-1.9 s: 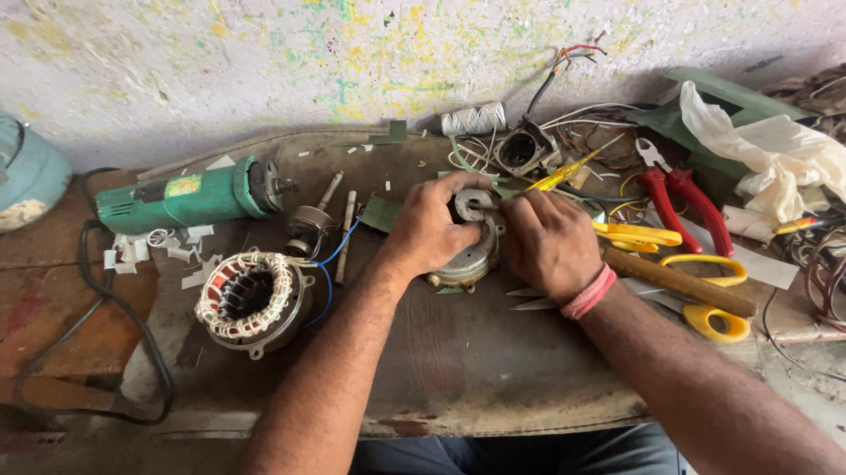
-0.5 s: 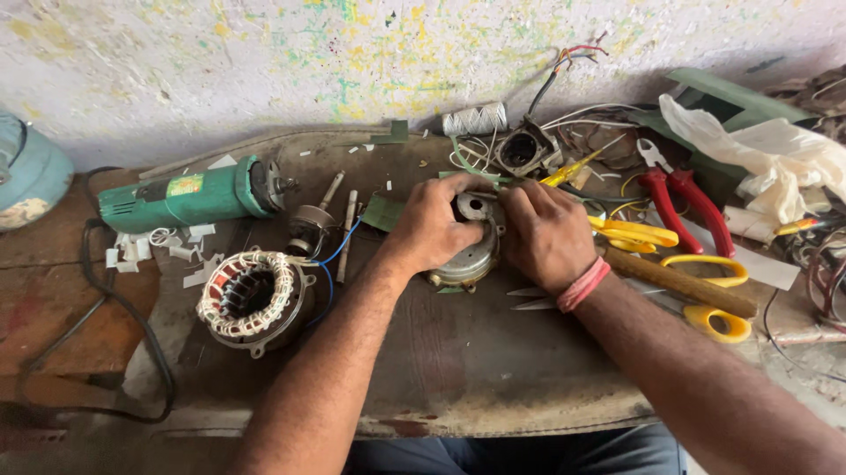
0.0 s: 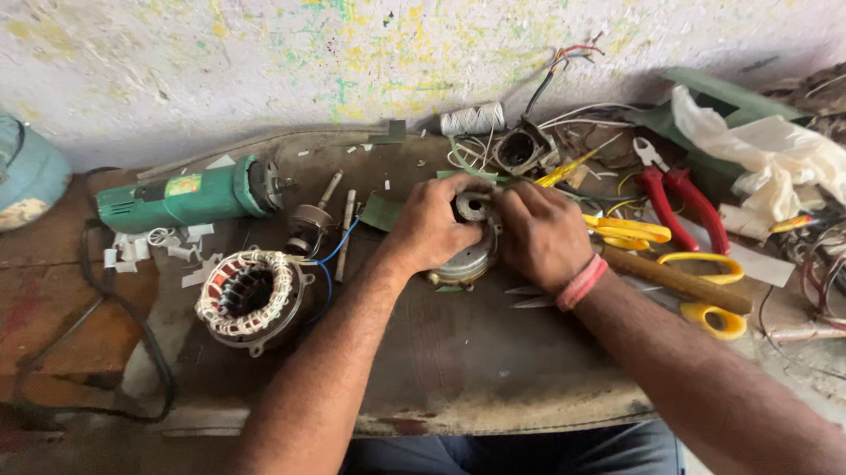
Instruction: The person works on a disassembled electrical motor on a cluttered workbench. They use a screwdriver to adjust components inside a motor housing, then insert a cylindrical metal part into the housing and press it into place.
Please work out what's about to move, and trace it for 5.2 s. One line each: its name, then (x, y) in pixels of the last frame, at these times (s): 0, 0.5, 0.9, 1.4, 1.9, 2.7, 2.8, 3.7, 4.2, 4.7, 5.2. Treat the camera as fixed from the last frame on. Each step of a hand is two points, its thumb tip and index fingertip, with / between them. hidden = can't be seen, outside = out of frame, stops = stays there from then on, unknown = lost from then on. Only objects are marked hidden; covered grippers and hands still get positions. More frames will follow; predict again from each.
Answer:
small cylindrical metal part: (472, 206) (470, 205) (473, 204) (474, 206) (478, 204) (472, 203) (471, 203) (464, 149) (450, 157) stops
yellow-handled scissors: (591, 224) (589, 224) (591, 221) (592, 222) (599, 227) (597, 222) (599, 229) (627, 119) (563, 159) (558, 174) (559, 174)
left hand: (484, 225)/(489, 187) (481, 223)/(489, 185) (480, 225)/(488, 186) (479, 227)/(489, 186) (481, 223)/(489, 184) (480, 223)/(486, 187) (482, 221)/(488, 187) (500, 174)/(488, 124) (433, 130)/(455, 135) (420, 132)/(445, 145) (425, 133)/(444, 148)
right hand: (505, 229)/(500, 203) (503, 233)/(495, 203) (498, 235)/(491, 201) (497, 240)/(491, 210) (503, 243)/(495, 208) (503, 226)/(500, 202) (506, 229)/(500, 204) (568, 64)/(564, 61) (495, 143)/(486, 121) (446, 179)/(469, 149) (449, 179)/(478, 157)

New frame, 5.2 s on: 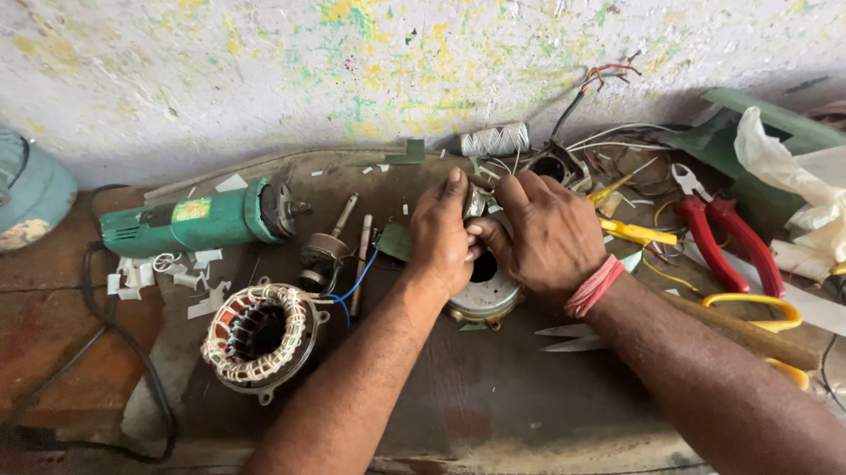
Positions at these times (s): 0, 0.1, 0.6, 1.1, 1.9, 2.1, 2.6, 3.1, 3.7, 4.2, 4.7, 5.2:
yellow-handled scissors: (604, 227) (602, 225) (603, 231) (610, 233) (608, 238) (616, 239) (609, 239) (629, 230) (621, 232) (603, 228) (602, 230) (598, 234)
left hand: (453, 171)/(472, 187) (456, 168)/(473, 186) (458, 169)/(471, 185) (462, 172)/(479, 189) (465, 173)/(478, 192) (463, 171)/(474, 190) (460, 172)/(473, 188) (457, 171)/(481, 183) (471, 176)/(491, 188) (463, 177)/(479, 187) stops
right hand: (478, 225)/(511, 202) (475, 230)/(499, 210) (477, 224)/(503, 210) (482, 226)/(511, 204) (485, 236)/(504, 220) (484, 228)/(513, 211) (482, 225)/(511, 210) (510, 212)/(526, 189) (490, 224)/(525, 202) (485, 224)/(517, 205) (483, 227)/(506, 207) (479, 225)/(503, 215)

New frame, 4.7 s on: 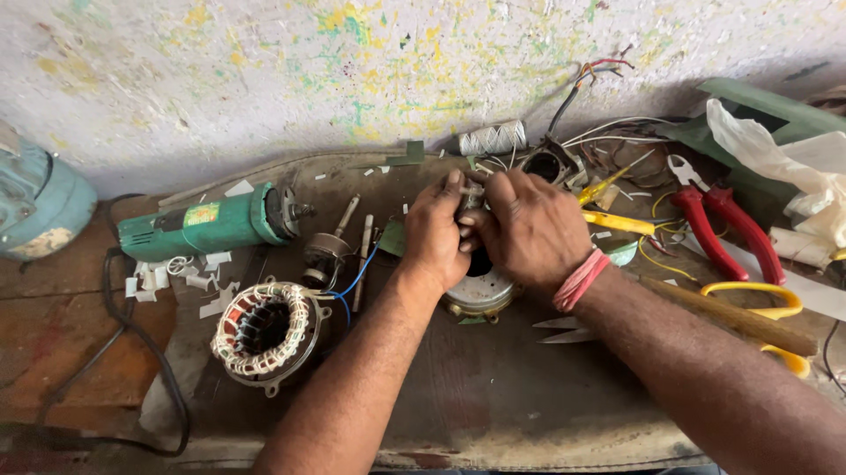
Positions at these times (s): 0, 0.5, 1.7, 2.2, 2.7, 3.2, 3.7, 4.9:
yellow-handled scissors: (588, 218) (586, 221) (629, 180) (607, 198) (600, 205) (596, 214) (591, 216) (601, 217)
right hand: (473, 220)/(494, 200) (470, 219)/(492, 208) (550, 142)/(562, 147) (479, 221)/(510, 184) (475, 218)/(508, 195) (469, 220)/(502, 204) (473, 217)/(496, 206) (469, 217)/(509, 199)

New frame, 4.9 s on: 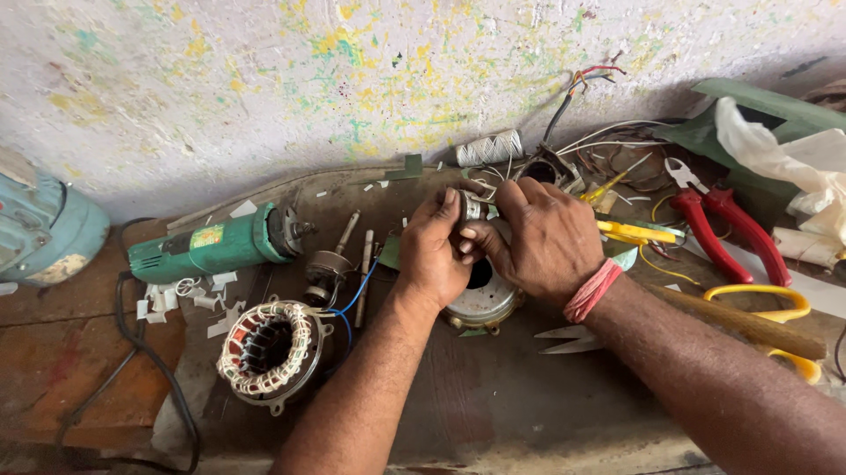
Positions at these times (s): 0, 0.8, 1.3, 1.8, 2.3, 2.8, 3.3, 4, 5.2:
yellow-handled scissors: (601, 228) (594, 232) (596, 220) (598, 222) (603, 224) (606, 223) (594, 218) (607, 225) (640, 204)
left hand: (449, 190)/(471, 190) (451, 189)/(474, 190) (448, 189)/(467, 190) (451, 188)/(464, 196) (453, 188)/(469, 194) (452, 186)/(460, 204) (453, 186)/(464, 203) (455, 187)/(463, 201) (441, 201)/(466, 194)
right hand: (468, 231)/(508, 212) (466, 237)/(492, 217) (466, 234)/(499, 217) (469, 233)/(503, 210) (469, 230)/(508, 208) (467, 231)/(507, 212) (461, 230)/(500, 218) (470, 232)/(507, 213) (536, 172)/(579, 169)

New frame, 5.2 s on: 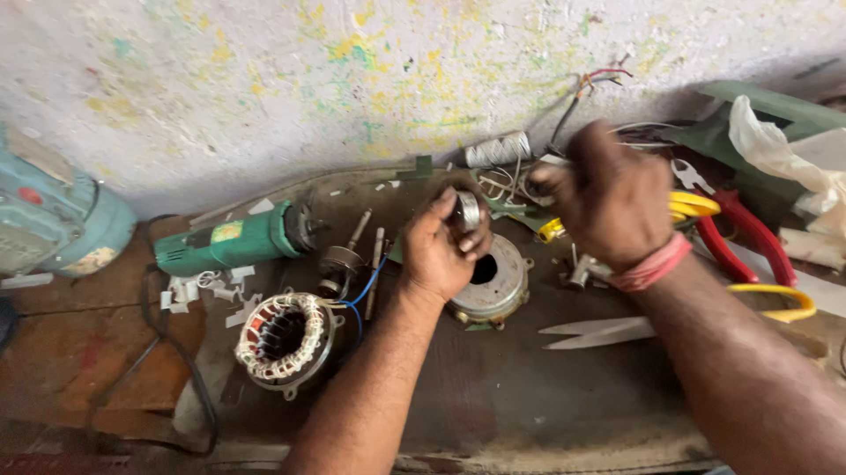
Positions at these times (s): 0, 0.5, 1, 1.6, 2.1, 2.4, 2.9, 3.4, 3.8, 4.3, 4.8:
small cylindrical metal part: (465, 211) (466, 217) (462, 220) (454, 214) (438, 196) (456, 204) (474, 213) (472, 213) (473, 212) (471, 210) (473, 203)
yellow-handled scissors: (634, 201) (629, 193) (594, 201) (605, 200) (616, 210) (606, 213) (604, 217) (599, 222) (604, 228) (602, 229) (611, 221)
left hand: (445, 198)/(469, 191) (447, 203)/(472, 195) (492, 205)/(490, 215) (476, 198)/(469, 217) (416, 182)/(437, 183) (433, 185)/(458, 190) (451, 190)/(472, 207) (449, 189)/(465, 210) (449, 189)/(465, 206) (452, 186)/(471, 203) (457, 196)/(472, 191)
right hand: (536, 170)/(576, 167) (535, 171)/(584, 183) (541, 215)/(533, 194) (523, 204)/(519, 186) (528, 185)/(529, 174) (507, 202)/(516, 188) (477, 234)/(511, 206) (474, 234)/(508, 213) (474, 232)/(509, 214) (473, 230)/(507, 216) (480, 224)/(520, 198)

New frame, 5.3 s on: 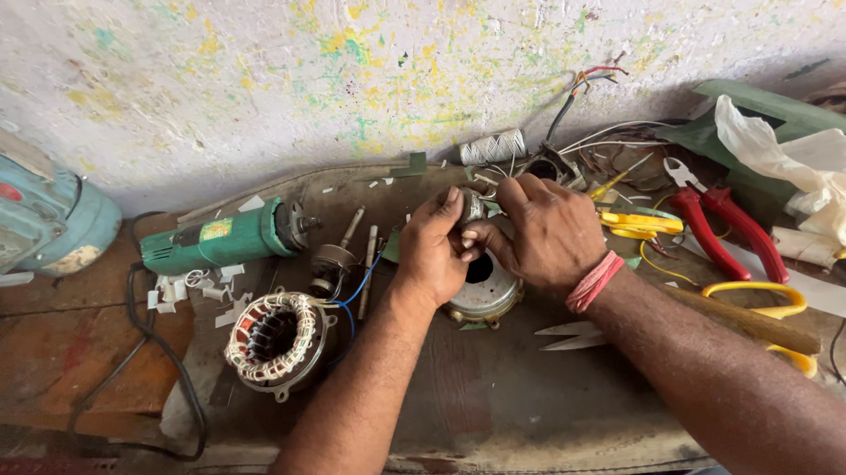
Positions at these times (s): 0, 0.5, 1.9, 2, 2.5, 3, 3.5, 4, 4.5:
yellow-handled scissors: (604, 220) (592, 228) (585, 222) (586, 217) (595, 222) (594, 223) (606, 221) (592, 222) (593, 222)
right hand: (469, 230)/(504, 203) (466, 228)/(493, 217) (468, 234)/(493, 218) (467, 234)/(495, 220) (468, 231)/(507, 209) (468, 229)/(502, 210) (476, 238)/(516, 202) (463, 236)/(492, 222) (462, 234)/(498, 217)

